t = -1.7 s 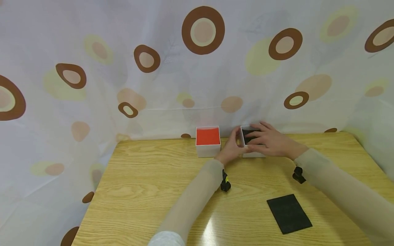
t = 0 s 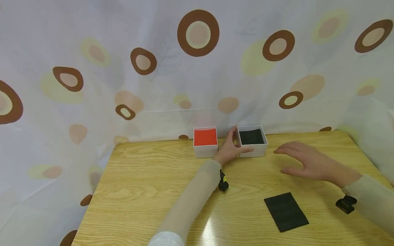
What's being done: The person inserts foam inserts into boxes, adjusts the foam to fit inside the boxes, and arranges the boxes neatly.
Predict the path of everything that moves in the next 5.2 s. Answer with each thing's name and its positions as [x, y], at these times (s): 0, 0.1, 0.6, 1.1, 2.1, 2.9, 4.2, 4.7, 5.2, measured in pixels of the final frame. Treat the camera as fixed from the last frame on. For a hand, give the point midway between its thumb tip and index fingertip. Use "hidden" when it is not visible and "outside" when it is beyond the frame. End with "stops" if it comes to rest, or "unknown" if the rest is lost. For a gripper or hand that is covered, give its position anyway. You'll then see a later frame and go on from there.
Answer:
black foam square: [286, 212] [286, 212] [286, 212] [286, 212] [286, 209] [275, 162] [252, 134] stops
right hand: [278, 161] [280, 166] [292, 197] [293, 207] [292, 204] [286, 163] [260, 134] stops

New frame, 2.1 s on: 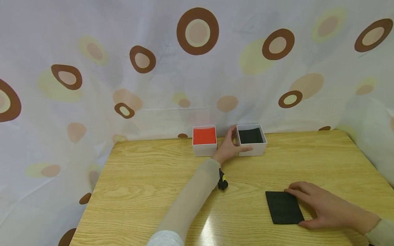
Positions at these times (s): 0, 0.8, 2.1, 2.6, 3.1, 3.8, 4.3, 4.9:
black foam square: [284, 208] [274, 161] [251, 133] stops
right hand: [290, 203] [285, 162] [259, 133] [259, 135] [259, 136] [262, 137] [262, 140] [258, 138]

